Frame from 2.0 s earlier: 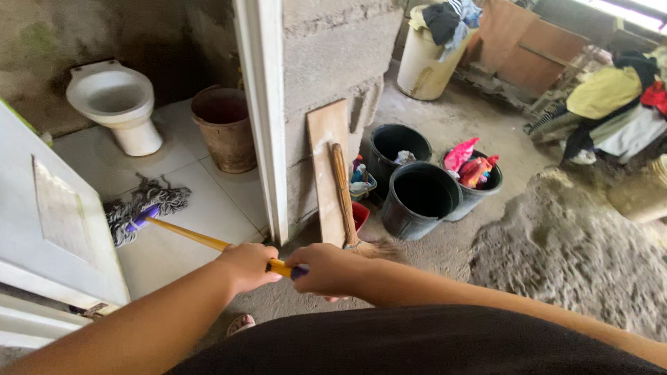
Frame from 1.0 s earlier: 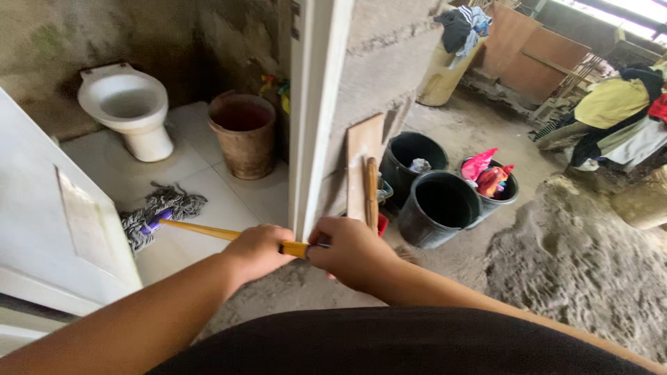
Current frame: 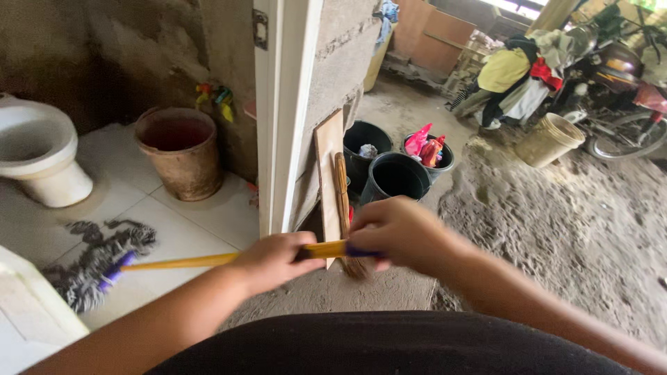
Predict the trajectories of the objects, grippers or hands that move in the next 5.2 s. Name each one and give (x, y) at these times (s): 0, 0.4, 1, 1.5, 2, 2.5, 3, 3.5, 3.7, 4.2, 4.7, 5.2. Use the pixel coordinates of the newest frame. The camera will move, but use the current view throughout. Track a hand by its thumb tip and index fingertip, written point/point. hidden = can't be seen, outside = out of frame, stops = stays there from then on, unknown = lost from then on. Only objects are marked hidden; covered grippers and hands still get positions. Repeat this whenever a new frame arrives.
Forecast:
string mop with yellow handle: (193, 261) (173, 275) (257, 290) (202, 283) (309, 285) (207, 269) (291, 303) (240, 290) (205, 283) (278, 302) (226, 286) (271, 294)
left hand: (319, 267)/(309, 261) (271, 302)/(261, 294) (389, 320)/(369, 303) (283, 314)/(277, 296) (416, 298)/(393, 286) (282, 302)/(272, 291) (456, 309)/(435, 293) (350, 296)/(341, 288) (290, 296)/(281, 288) (424, 301)/(407, 292) (331, 278)/(328, 271) (360, 309)/(356, 293)
right hand: (348, 244)/(354, 247) (308, 310)/(301, 290) (443, 296)/(439, 294) (320, 330)/(311, 306) (470, 255)/(466, 274) (309, 306)/(306, 295) (534, 297)/(499, 277) (390, 285)/(391, 283) (324, 301)/(321, 294) (492, 275)/(483, 274) (384, 241)/(385, 252) (424, 309)/(411, 298)

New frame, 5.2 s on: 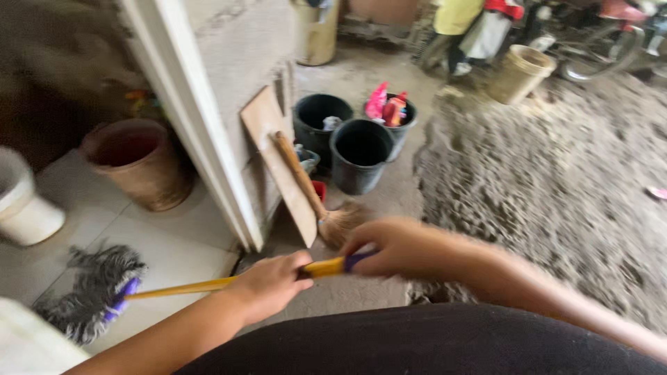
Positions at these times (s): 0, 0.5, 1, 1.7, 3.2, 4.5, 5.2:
string mop with yellow handle: (196, 286) (260, 274) (191, 255) (250, 257) (240, 301) (234, 306) (169, 294)
left hand: (311, 283)/(306, 268) (392, 277)/(392, 264) (266, 275)/(263, 264) (350, 252)/(344, 252) (334, 271)/(328, 278) (368, 280)/(345, 282) (287, 265)/(270, 280)
right hand: (353, 272)/(345, 263) (458, 249)/(464, 242) (292, 291)/(281, 278) (394, 237)/(398, 236) (401, 276)/(370, 264) (417, 253)/(410, 255) (302, 223)/(312, 248)

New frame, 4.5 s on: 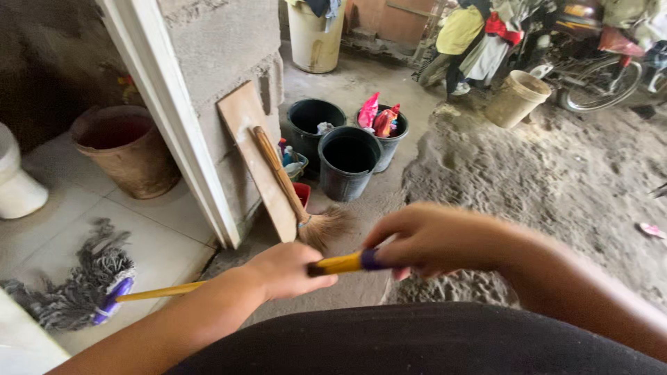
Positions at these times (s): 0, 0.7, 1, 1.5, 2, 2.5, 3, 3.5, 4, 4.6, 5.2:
string mop with yellow handle: (185, 289) (122, 266) (65, 242) (69, 253) (43, 226) (105, 243) (124, 239) (90, 240) (217, 253) (80, 200) (43, 182)
left hand: (333, 284)/(311, 283) (254, 257)/(235, 271) (174, 251)/(164, 250) (294, 256)/(277, 261) (165, 246)/(171, 242) (240, 276)/(231, 267) (266, 250)/(261, 252) (187, 252)/(187, 251) (328, 294)/(322, 288) (165, 237)/(164, 213) (135, 219)/(139, 194)
right hand: (375, 259)/(372, 261) (259, 212)/(269, 239) (165, 237)/(170, 242) (386, 197)/(388, 213) (177, 237)/(174, 215) (245, 260)/(260, 269) (305, 212)/(310, 218) (182, 262)/(178, 251) (362, 319)/(333, 284) (141, 239)/(147, 224) (98, 211)/(107, 199)

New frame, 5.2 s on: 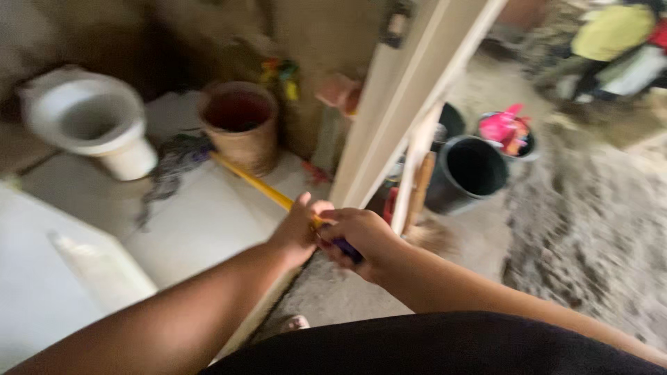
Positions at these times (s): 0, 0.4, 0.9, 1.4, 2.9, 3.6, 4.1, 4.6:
string mop with yellow handle: (261, 186) (298, 195) (234, 138) (251, 143) (256, 170) (250, 153) (336, 190) (212, 188)
left hand: (331, 234)/(330, 206) (381, 259)/(384, 251) (259, 210)/(238, 185) (261, 185)/(251, 162) (281, 213)/(264, 191) (263, 227)/(250, 204) (418, 235)/(412, 218) (290, 200)/(283, 190)
right hand: (325, 234)/(319, 214) (391, 256)/(373, 245) (271, 150)/(278, 154) (302, 178)/(306, 179) (328, 206)/(331, 207) (280, 185)/(280, 185) (561, 258)/(530, 228) (373, 194)/(350, 181)

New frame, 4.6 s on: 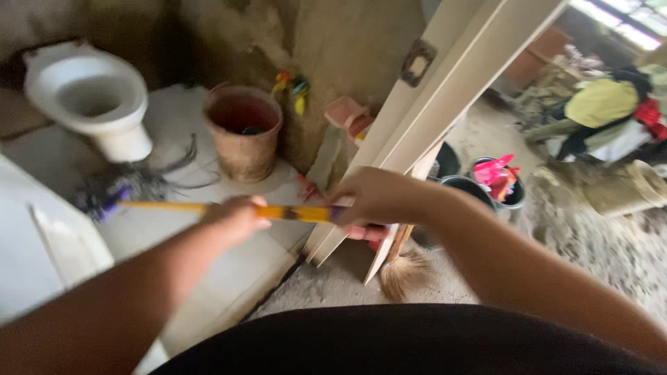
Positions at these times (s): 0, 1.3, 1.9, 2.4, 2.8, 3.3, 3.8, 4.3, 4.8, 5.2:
string mop with yellow handle: (190, 206) (315, 278) (409, 307) (265, 260) (280, 259) (309, 254) (242, 245) (385, 329) (323, 310) (405, 345)
left hand: (270, 224)/(265, 212) (353, 283)/(343, 283) (541, 319)/(521, 296) (315, 258)/(311, 256) (370, 285)/(359, 273) (442, 279)/(429, 272) (302, 278)/(301, 260) (513, 366)/(490, 344) (379, 312)/(365, 307) (447, 328)/(433, 336)
right hand: (352, 231)/(332, 215) (449, 306)/(438, 301) outside (413, 256)/(407, 257) (433, 301)/(419, 286) (527, 252)/(521, 261) (344, 303)/(336, 287) outside/(603, 366) (454, 349)/(439, 334) outside

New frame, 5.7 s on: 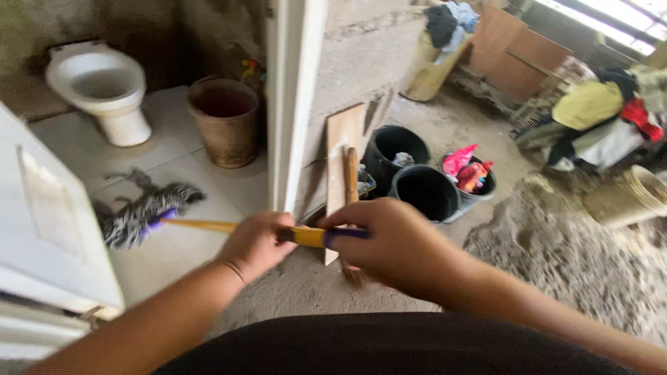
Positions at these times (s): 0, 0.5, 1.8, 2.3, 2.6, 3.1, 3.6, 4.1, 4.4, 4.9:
string mop with yellow handle: (217, 226) (184, 219) (211, 221) (245, 239) (190, 207) (228, 213) (285, 251) (178, 222) (166, 213) (272, 253)
left hand: (298, 235)/(286, 236) (278, 265)/(268, 261) (278, 263)/(266, 219) (316, 278)/(304, 234) (268, 317)/(245, 274) (314, 299)/(300, 262) (388, 282)/(390, 246) (260, 258)/(273, 220) (241, 218)/(260, 188) (366, 285)/(367, 260)
right hand: (328, 244)/(322, 240) (323, 288)/(298, 259) (308, 269)/(298, 248) (371, 260)/(361, 245) (272, 205)/(264, 195) (325, 242)/(317, 223) (429, 296)/(412, 270) (275, 261)/(269, 254) (240, 263)/(229, 253) (490, 305)/(463, 266)

